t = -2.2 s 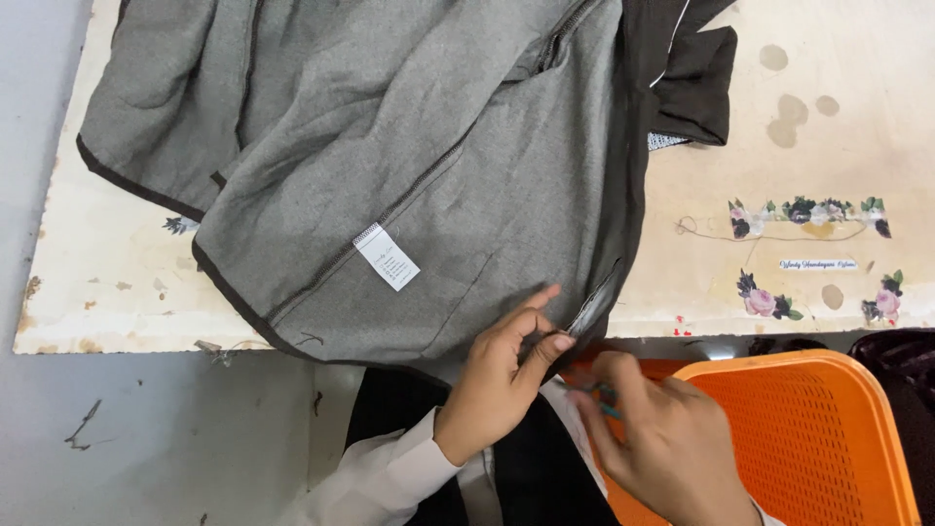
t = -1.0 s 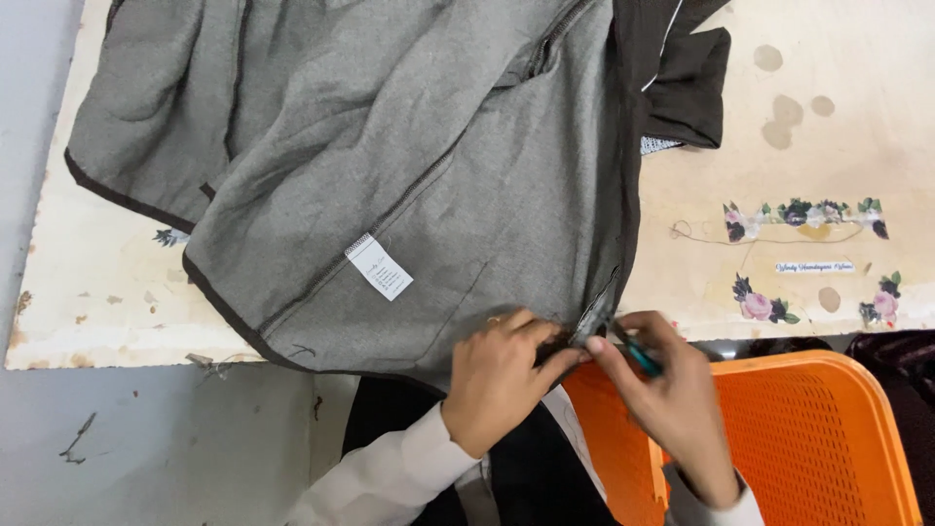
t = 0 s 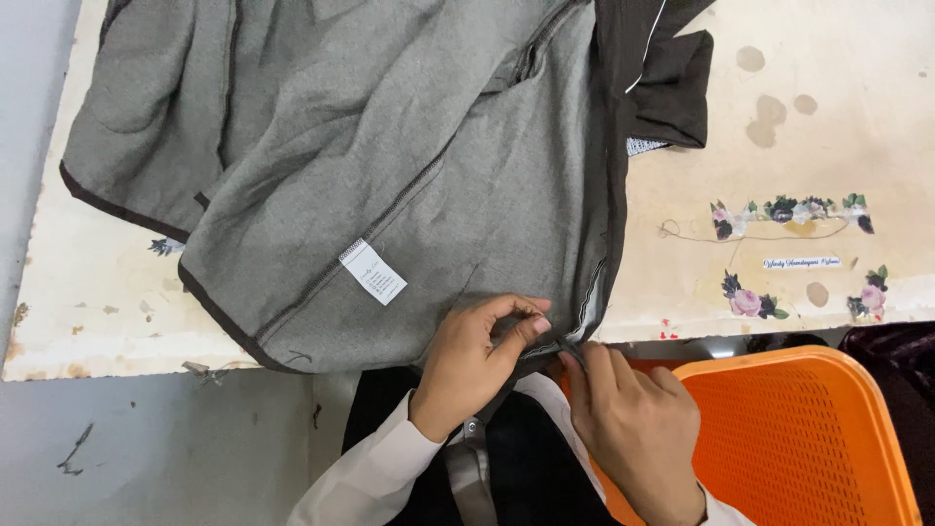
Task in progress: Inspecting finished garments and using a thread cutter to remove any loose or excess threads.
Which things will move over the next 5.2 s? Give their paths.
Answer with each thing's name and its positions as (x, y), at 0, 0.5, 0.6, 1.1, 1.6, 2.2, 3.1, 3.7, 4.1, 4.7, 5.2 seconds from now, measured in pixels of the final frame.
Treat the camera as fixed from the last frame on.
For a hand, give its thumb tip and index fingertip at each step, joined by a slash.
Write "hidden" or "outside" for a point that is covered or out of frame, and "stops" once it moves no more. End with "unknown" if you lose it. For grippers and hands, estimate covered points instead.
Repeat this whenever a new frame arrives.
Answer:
dark shirt with grey inside: (406, 183) (397, 179) (400, 180) (392, 182) (395, 176) (405, 156) (416, 201) (446, 197) (427, 193) (409, 190) (400, 188)
teal thread cutter: (577, 355) (614, 292) (601, 309) (538, 390) (552, 399) (617, 195) (722, 386) (766, 332) (716, 338) (662, 356) (629, 359)
left hand: (542, 319)/(548, 314) (550, 332)/(549, 333) (546, 333)/(548, 337) (510, 347)/(514, 361) (497, 357)/(495, 372) (277, 400)/(234, 357) (511, 369)/(488, 350) (613, 320)/(604, 292) (623, 389)/(570, 341) (602, 363)/(553, 342) (586, 347)/(536, 328)
right hand: (567, 350)/(598, 384) (598, 286)/(633, 324) (604, 286)/(635, 332) (520, 388)/(548, 390) (518, 391)/(536, 374) (587, 193)/(609, 112) (672, 363)/(673, 353) (711, 322)/(732, 291) (656, 323)/(682, 293) (621, 323)/(609, 343) (607, 364)/(621, 332)

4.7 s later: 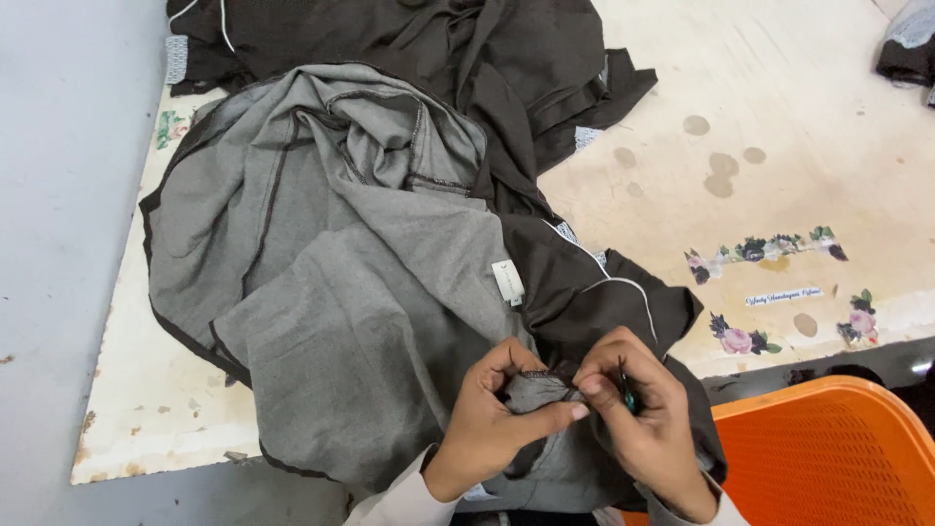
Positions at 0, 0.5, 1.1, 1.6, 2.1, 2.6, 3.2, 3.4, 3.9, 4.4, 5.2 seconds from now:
teal thread cutter: (628, 394) (606, 401) (604, 399) (608, 419) (631, 371) (607, 403) (616, 407) (614, 384) (619, 399) (605, 401) (610, 410)
left hand: (582, 407)/(537, 392) (568, 394)/(522, 382) (568, 394)/(526, 381) (576, 405)/(529, 385) (569, 391)/(514, 379) (565, 392)/(517, 386) (565, 395)/(516, 394) (567, 397)/(519, 391) (564, 381)/(517, 378) (564, 386)/(529, 393) (561, 396)/(533, 395)
right hand: (588, 368)/(583, 388) (587, 407)/(597, 378) (584, 405)/(595, 387) (562, 413)/(573, 366) (604, 385)/(615, 332) (579, 406)/(590, 391) (567, 425)/(591, 361) (563, 375)/(573, 386) (588, 407)/(602, 382) (579, 401)/(596, 382) (580, 410)/(596, 391)

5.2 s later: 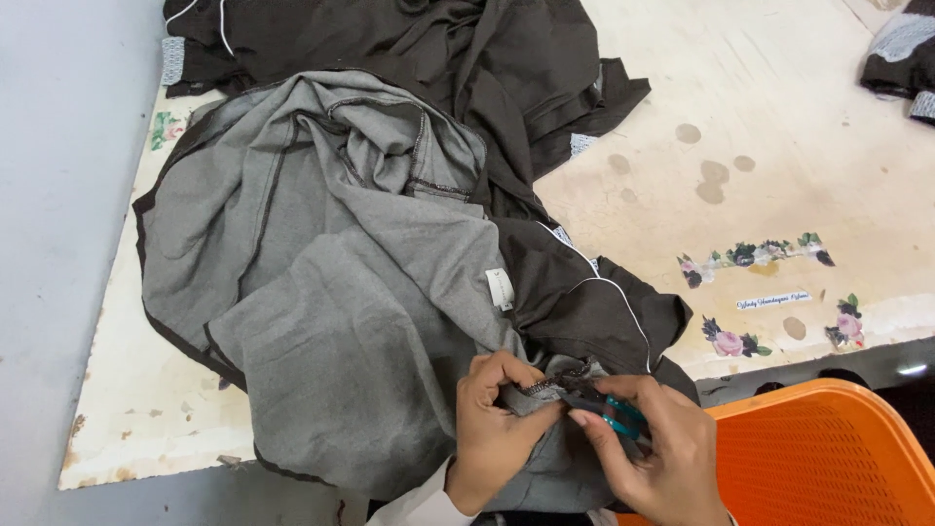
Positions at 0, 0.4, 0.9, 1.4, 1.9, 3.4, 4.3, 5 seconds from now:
dark shirt with grey inside: (394, 281) (397, 280) (405, 280) (404, 281) (402, 281) (429, 289) (436, 300) (423, 312)
teal thread cutter: (611, 412) (623, 416) (631, 417) (721, 383) (707, 407) (728, 306) (723, 302) (704, 352)
left hand: (561, 398)/(535, 397) (570, 394)/(544, 398) (561, 403)/(548, 405) (577, 406)/(535, 397) (527, 411)/(535, 421) (226, 438)/(192, 393) (574, 267)/(576, 297) (578, 323)/(554, 263)
right hand: (581, 412)/(597, 393) (593, 416)/(604, 395) (599, 415)/(626, 399) (689, 365)/(677, 388) (657, 394)/(655, 398) (709, 292)/(710, 285) (660, 287)/(684, 259) (663, 347)/(664, 369)

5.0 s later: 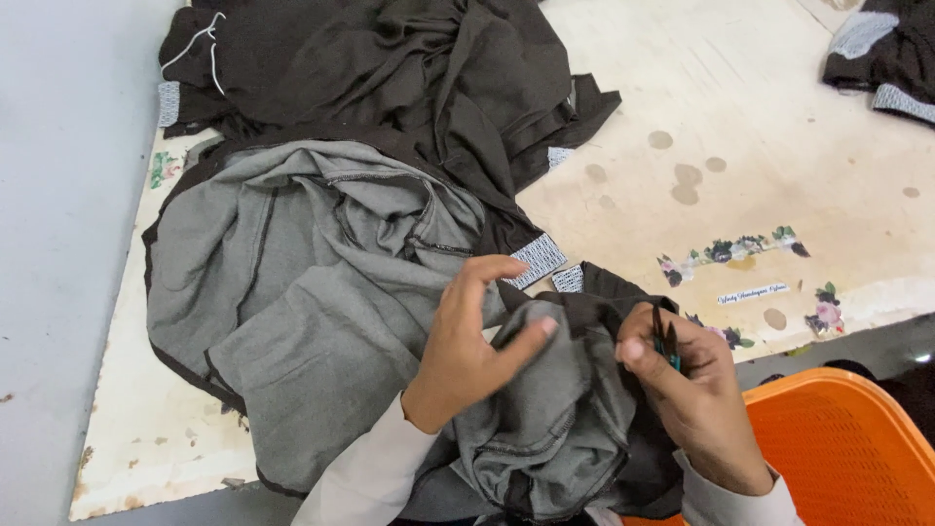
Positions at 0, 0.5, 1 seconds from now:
teal thread cutter: (665, 342) (675, 372) (680, 339)
left hand: (547, 322)/(522, 268) (548, 316)/(557, 317) (515, 284)/(516, 288)
right hand: (626, 339)/(632, 361) (636, 375)/(675, 340) (631, 327)/(659, 287)

